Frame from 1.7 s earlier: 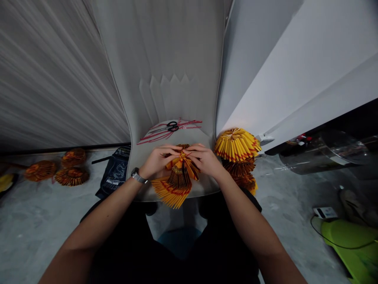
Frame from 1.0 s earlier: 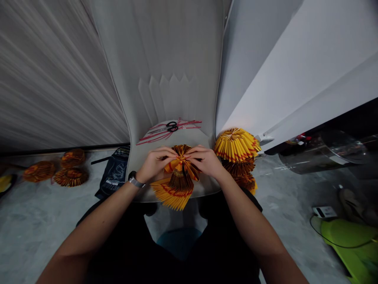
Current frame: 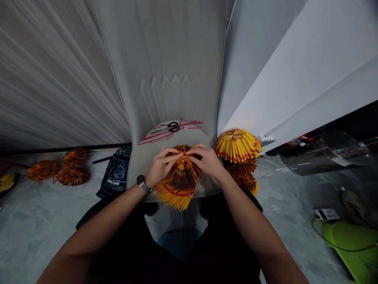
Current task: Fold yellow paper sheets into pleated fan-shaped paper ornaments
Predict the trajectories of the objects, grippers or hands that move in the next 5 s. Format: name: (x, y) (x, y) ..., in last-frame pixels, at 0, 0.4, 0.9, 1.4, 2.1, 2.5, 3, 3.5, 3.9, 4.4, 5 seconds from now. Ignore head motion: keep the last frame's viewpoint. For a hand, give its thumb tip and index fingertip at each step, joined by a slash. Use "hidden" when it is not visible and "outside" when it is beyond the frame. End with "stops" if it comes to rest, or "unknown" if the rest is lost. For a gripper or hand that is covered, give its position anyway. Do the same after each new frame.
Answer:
right hand: (187, 156)/(183, 155) (187, 157)/(184, 158) (187, 157)/(181, 153) (187, 157)/(182, 154) (187, 155)/(183, 156) (187, 155)/(195, 151) (194, 161)/(194, 165) (193, 160)/(190, 161) (188, 157)/(187, 158) stops

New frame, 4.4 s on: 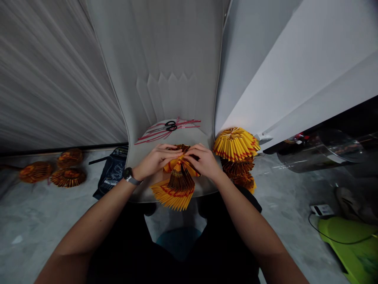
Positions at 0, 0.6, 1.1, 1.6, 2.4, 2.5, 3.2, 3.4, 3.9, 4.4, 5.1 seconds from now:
left hand: (176, 159)/(185, 153) (178, 157)/(183, 153) (177, 159)/(184, 155) (182, 160)/(192, 158) (178, 158)/(186, 157) (178, 158)/(186, 157) (178, 158)/(188, 156) (179, 159)/(190, 156) (179, 158)/(186, 159) (177, 158)/(185, 158) (174, 157)/(182, 157)
right hand: (185, 156)/(183, 157) (185, 158)/(184, 159) (184, 156)/(183, 156) (187, 154)/(184, 154) (189, 162)/(187, 160) (189, 160)/(186, 160) (187, 154)/(185, 155) (186, 154)/(185, 154) (187, 157)/(189, 149) (197, 162)/(200, 158) (202, 189)/(195, 190)

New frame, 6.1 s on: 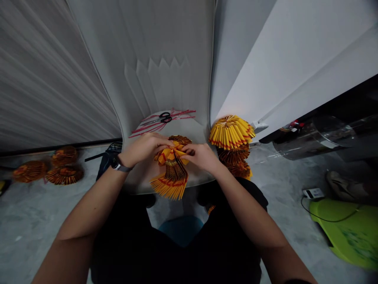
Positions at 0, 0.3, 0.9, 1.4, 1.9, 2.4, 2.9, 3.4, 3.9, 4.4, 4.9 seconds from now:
right hand: (182, 156)/(180, 152) (186, 149)/(182, 150) (178, 146)/(177, 147) (177, 146)/(178, 148) (176, 148)/(176, 148) (176, 146)/(176, 147) (180, 149)/(179, 144) (197, 178)/(193, 179) (190, 163)/(189, 162) (185, 148)/(181, 148) (179, 146)/(178, 148)

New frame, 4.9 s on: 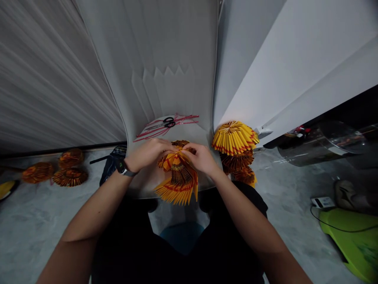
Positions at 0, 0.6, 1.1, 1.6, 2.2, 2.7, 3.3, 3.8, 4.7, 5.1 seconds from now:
left hand: (176, 153)/(182, 153) (175, 154)/(184, 153) (175, 154)/(182, 153) (176, 154)/(183, 153) (174, 152)/(179, 153) (174, 152)/(179, 153) (172, 152)/(178, 153) (171, 152)/(177, 151) stops
right hand: (182, 151)/(181, 152) (181, 150)/(179, 151) (179, 151)/(178, 151) (179, 151)/(179, 150) (183, 155)/(182, 148) (185, 160)/(189, 141) (215, 204)/(207, 189) unknown

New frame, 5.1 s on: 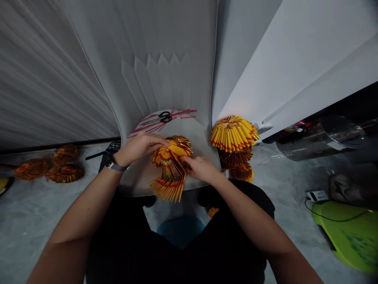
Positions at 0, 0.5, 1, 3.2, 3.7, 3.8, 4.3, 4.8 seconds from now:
yellow and red pleated paper ornament: (171, 165) (170, 164) (171, 165) (166, 133) (172, 126) (173, 126) (170, 133) (172, 143)
left hand: (167, 147)/(171, 145) (166, 147)/(172, 145) (167, 147)/(172, 146) (167, 144)/(168, 140) (166, 147)/(165, 138) (166, 148)/(164, 140) (150, 140)/(149, 140) (159, 143)/(158, 144)
right hand: (187, 168)/(180, 159) (185, 182)/(175, 174) (189, 166)/(185, 161) (173, 138)/(186, 118) (177, 137)/(190, 116) (178, 137)/(191, 117) (221, 122)/(220, 114) (167, 153)/(167, 154)

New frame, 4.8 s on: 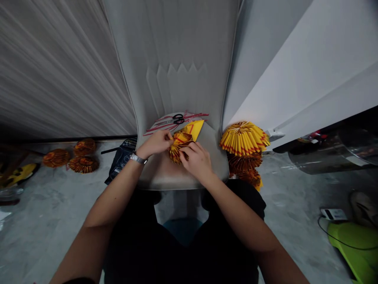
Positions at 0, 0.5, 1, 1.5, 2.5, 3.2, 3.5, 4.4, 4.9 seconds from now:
left hand: (173, 142)/(172, 143) (176, 140)/(175, 142) (178, 140)/(177, 144) (180, 139)/(179, 143) (184, 140)/(185, 138) (182, 137)/(181, 128) (179, 132)/(180, 125) (173, 134)/(175, 127) (181, 150)/(182, 133)
right hand: (180, 152)/(179, 153) (184, 147)/(184, 148) (183, 145)/(182, 147) (181, 144)/(181, 146) (193, 141)/(192, 140) (200, 138)/(204, 132) (188, 151)/(195, 135) (193, 151)/(191, 144) unknown

